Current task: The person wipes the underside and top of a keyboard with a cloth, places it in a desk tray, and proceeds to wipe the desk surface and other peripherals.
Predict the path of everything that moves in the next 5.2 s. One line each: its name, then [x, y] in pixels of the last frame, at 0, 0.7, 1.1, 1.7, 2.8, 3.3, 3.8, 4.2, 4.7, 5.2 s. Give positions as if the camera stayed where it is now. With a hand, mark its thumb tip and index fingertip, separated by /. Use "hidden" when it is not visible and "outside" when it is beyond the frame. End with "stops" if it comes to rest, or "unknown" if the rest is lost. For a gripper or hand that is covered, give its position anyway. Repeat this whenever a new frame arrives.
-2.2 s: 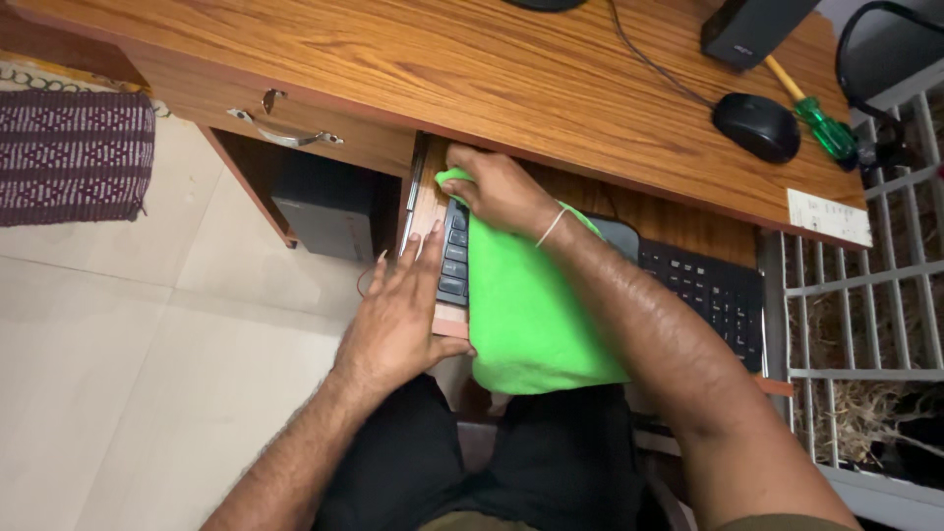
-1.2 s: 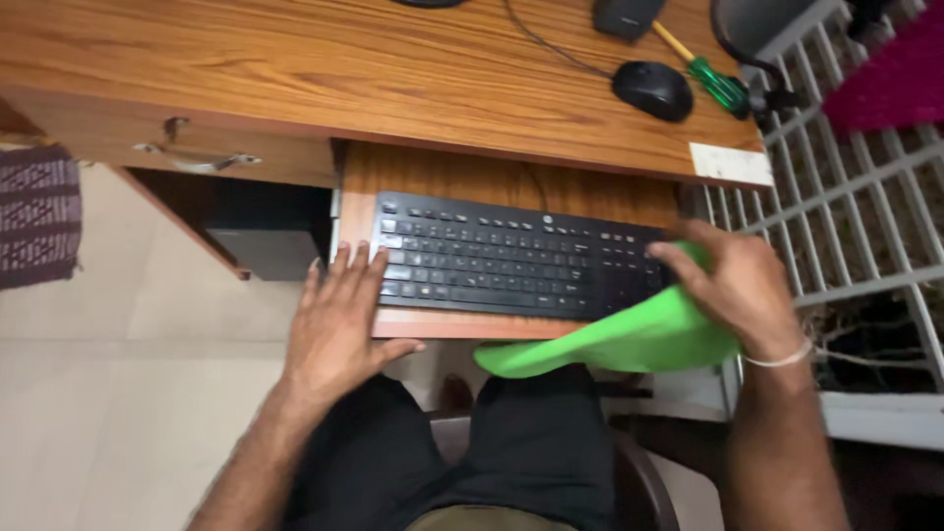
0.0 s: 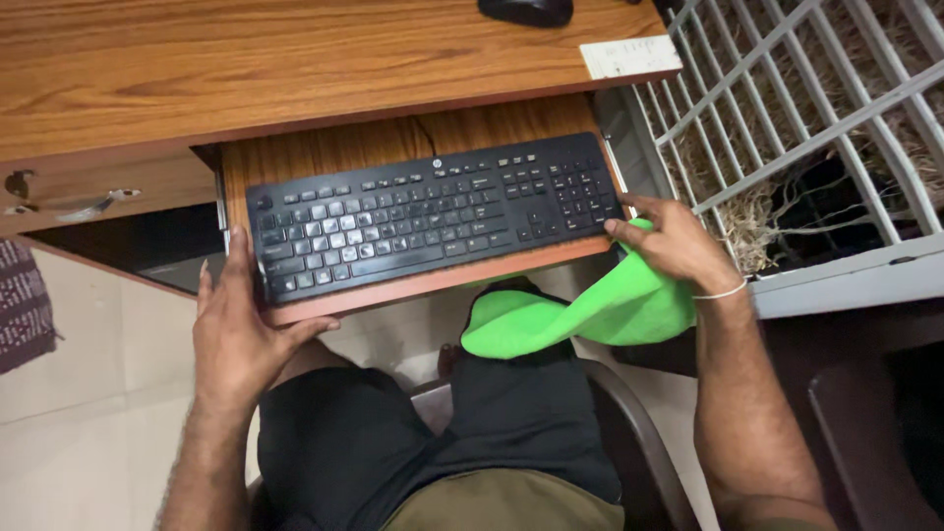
green cleaning cloth: [608, 307] [603, 309] [604, 306] [637, 222] [654, 145] [563, 122] [447, 145] [451, 128] [438, 120] [354, 138]
black keyboard: [435, 215] [429, 212] [433, 212] [450, 198] hidden hidden hidden hidden hidden hidden
wooden sliding keyboard tray: [423, 199] [423, 199] [423, 199] [432, 195] [322, 148] stops
black computer mouse: [525, 9] [525, 9] [525, 9] [525, 9] [525, 9] [488, 15] [440, 17] [400, 19] stops
left hand: [336, 328]/[233, 228] [338, 326]/[234, 225] [337, 324]/[251, 228] [384, 312]/[330, 228] [294, 154]/[281, 109] [300, 168]/[275, 106] [309, 179]/[274, 105] [312, 178]/[271, 99] [443, 129]/[395, 55] [341, 64]/[309, 26]
right hand: [608, 228]/[621, 198] [603, 225]/[619, 191] [604, 222]/[620, 187] [693, 99]/[749, 34] [766, 64]/[736, 42] [504, 21]/outside [371, 13]/outside outside outside outside

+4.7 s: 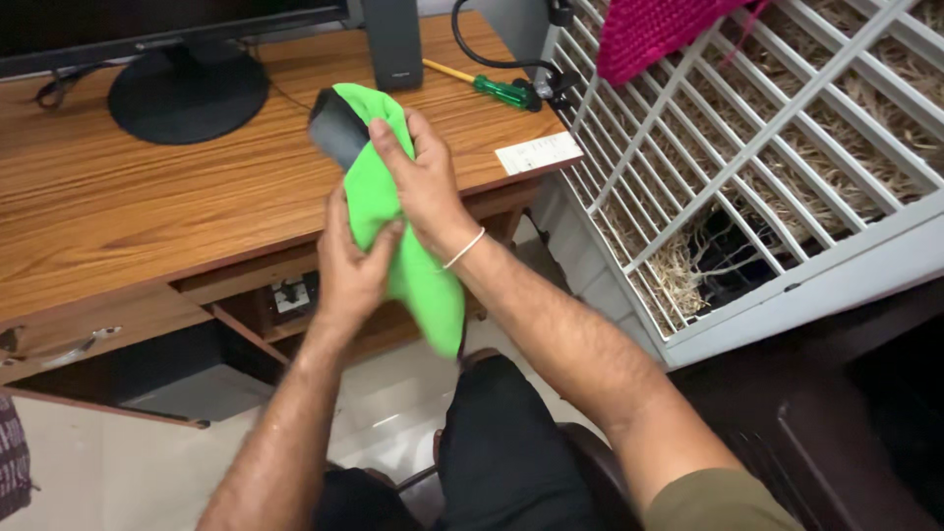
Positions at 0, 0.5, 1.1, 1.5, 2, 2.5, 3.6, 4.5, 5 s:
green cleaning cloth: [389, 214] [322, 237] [377, 170] stops
black gooseneck phone holder: [487, 52] [487, 52] [528, 11] [523, 6] outside outside [522, 3] [517, 12] [527, 13]
left hand: [394, 220]/[348, 170] [305, 181]/[277, 157] [453, 91]/[451, 57] [499, 83]/[484, 62] [501, 72]/[481, 58] [502, 76]/[485, 67] [450, 41]/[480, 45] [444, 38]/[464, 62] [446, 35]/[464, 56]
right hand: [384, 119]/[374, 113] outside outside [548, 1]/outside outside [569, 6]/outside [558, 8]/outside [551, 10]/outside [566, 14]/outside

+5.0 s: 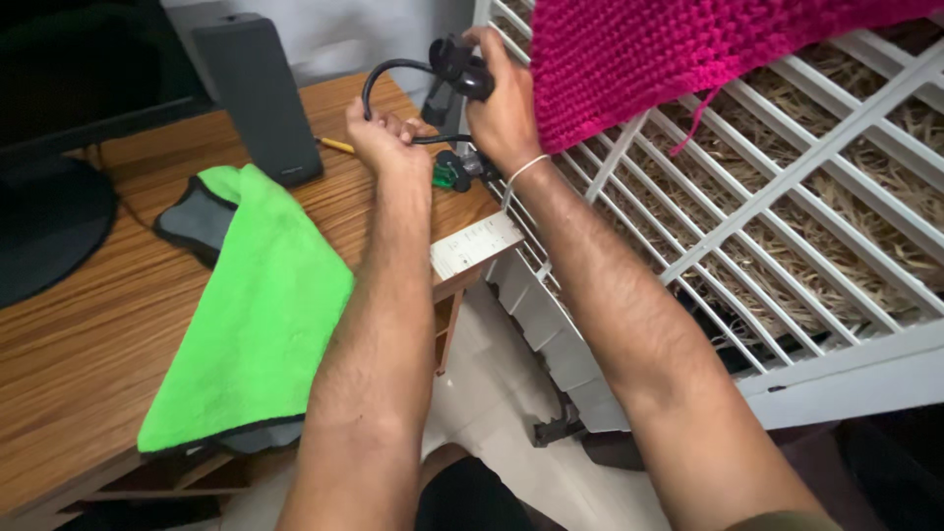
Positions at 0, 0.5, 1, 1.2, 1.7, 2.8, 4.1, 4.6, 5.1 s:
black gooseneck phone holder: [435, 86] [427, 82] [427, 86] [427, 84] [436, 89] [445, 102] [454, 102] [466, 105] [464, 100]
left hand: [351, 99]/[374, 122] [351, 96]/[377, 120] [354, 100]/[381, 120] [353, 102]/[379, 124] [347, 105]/[374, 126] [355, 104]/[358, 98] [413, 96]/[392, 65] [466, 113]/[450, 58] [478, 111]/[462, 85]
right hand: [484, 80]/[467, 36] [478, 99]/[448, 37] [482, 19]/[466, 62] [475, 24]/[472, 68] [472, 38]/[477, 75] [513, 90]/[520, 58] [462, 142]/[474, 15] [490, 113]/[490, 57] [489, 101]/[489, 57]

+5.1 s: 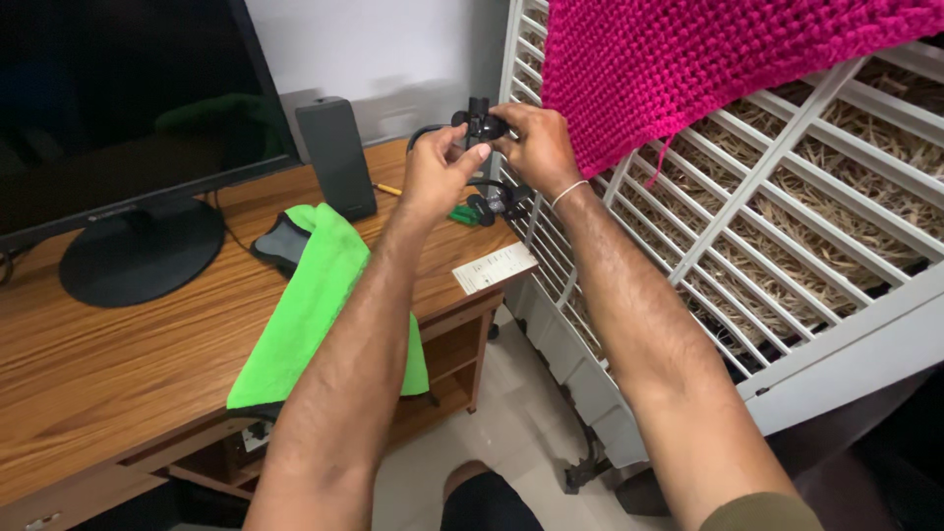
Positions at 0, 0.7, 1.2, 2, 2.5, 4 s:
left hand: [486, 149]/[474, 131] [483, 148]/[467, 127] [483, 146]/[472, 125] [484, 151]/[476, 121] [483, 157]/[458, 96] [468, 180]/[427, 121]

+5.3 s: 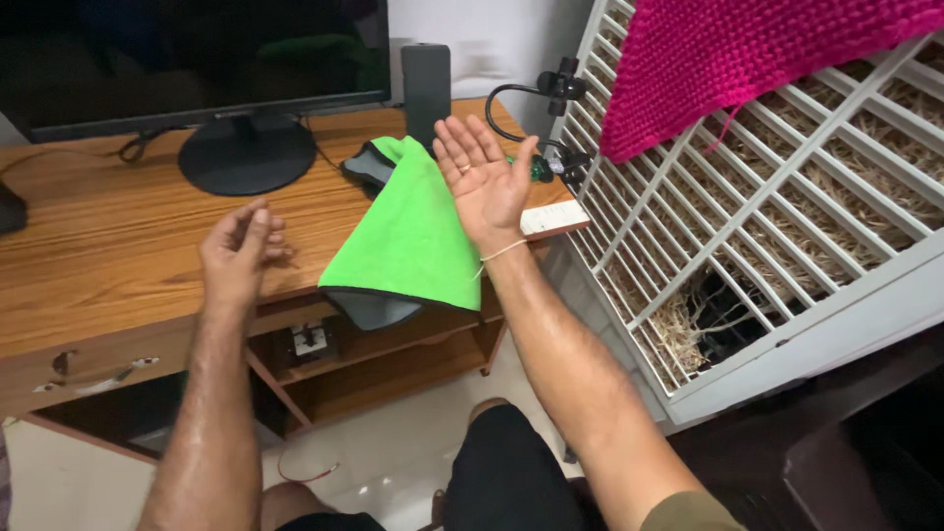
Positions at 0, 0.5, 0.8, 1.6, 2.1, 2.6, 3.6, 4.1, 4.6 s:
green cleaning cloth: [406, 236] [425, 224] [560, 163] [474, 238] [443, 247] [488, 234] [351, 263] [354, 252] [358, 264]
black computer mouse: hidden hidden [394, 193] [370, 168] stops
left hand: [266, 213]/[268, 201] [316, 213]/[306, 201] [383, 217]/[362, 194] [384, 188]/[357, 152] [318, 221]/[291, 197] [286, 219]/[262, 206] [292, 216]/[275, 206] [303, 247]/[289, 228] [308, 251]/[291, 233]
right hand: [532, 136]/[469, 119] [467, 174]/[469, 168] [617, 129]/[622, 115] [437, 227]/[439, 213] [404, 252]/[435, 209] [480, 262]/[477, 205] [336, 265]/[316, 215] [500, 140]/[505, 142] [579, 147]/[574, 158]

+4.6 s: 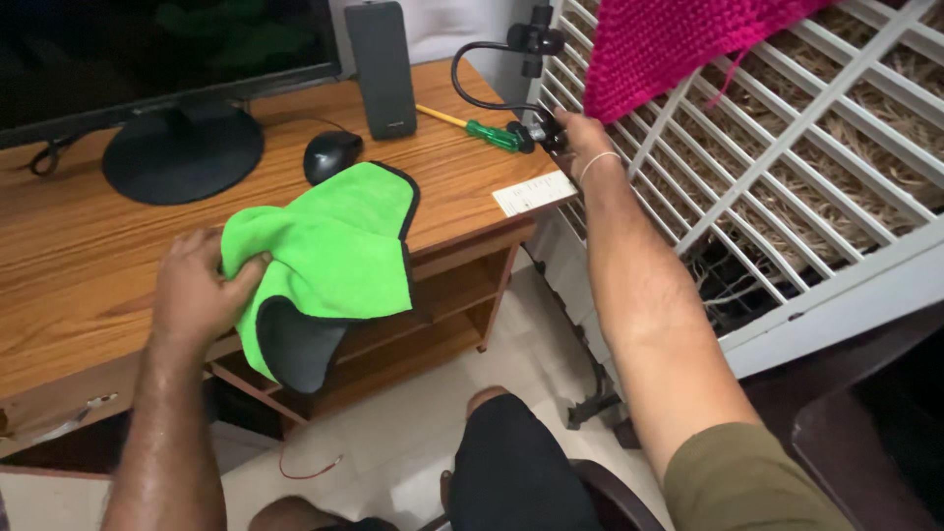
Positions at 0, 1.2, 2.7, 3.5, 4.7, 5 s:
green cleaning cloth: [325, 265] [319, 266] [314, 267] [384, 255] [426, 230] [378, 256]
left hand: [264, 259]/[243, 239] [260, 260]/[235, 243] [256, 261]/[234, 243] [99, 303]/[79, 296] outside outside
right hand: [558, 109]/[554, 121] [508, 95]/outside [514, 92]/outside [379, 232]/[400, 198] [440, 253]/[414, 199] [374, 267]/[363, 215]

